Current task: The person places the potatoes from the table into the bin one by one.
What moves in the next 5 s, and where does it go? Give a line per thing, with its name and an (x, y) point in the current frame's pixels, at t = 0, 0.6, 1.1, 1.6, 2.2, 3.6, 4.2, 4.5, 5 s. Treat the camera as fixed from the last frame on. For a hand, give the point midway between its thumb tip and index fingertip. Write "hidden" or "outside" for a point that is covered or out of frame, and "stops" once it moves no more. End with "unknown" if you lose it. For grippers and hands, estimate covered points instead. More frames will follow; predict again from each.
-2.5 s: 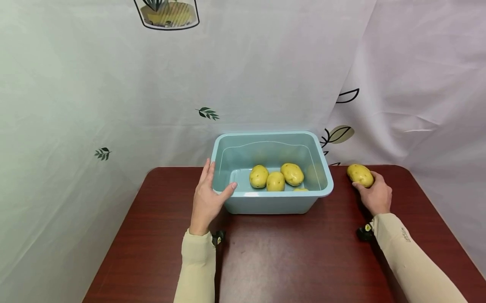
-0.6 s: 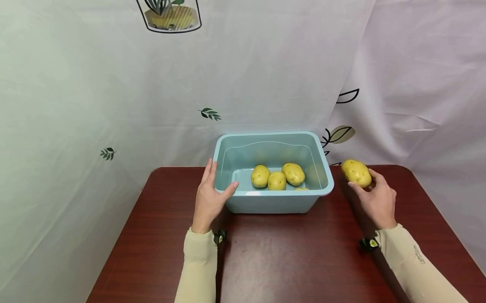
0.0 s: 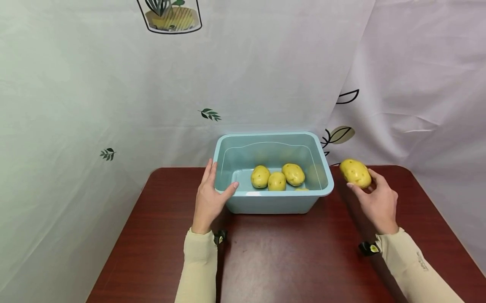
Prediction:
yellow potato: (355, 173) (356, 171) (354, 169) (352, 168) (345, 167) (325, 165) (316, 166) (312, 165) (308, 166)
right hand: (359, 177) (360, 177) (358, 175) (356, 174) (350, 174) (329, 171) (319, 170) (315, 171) (311, 172)

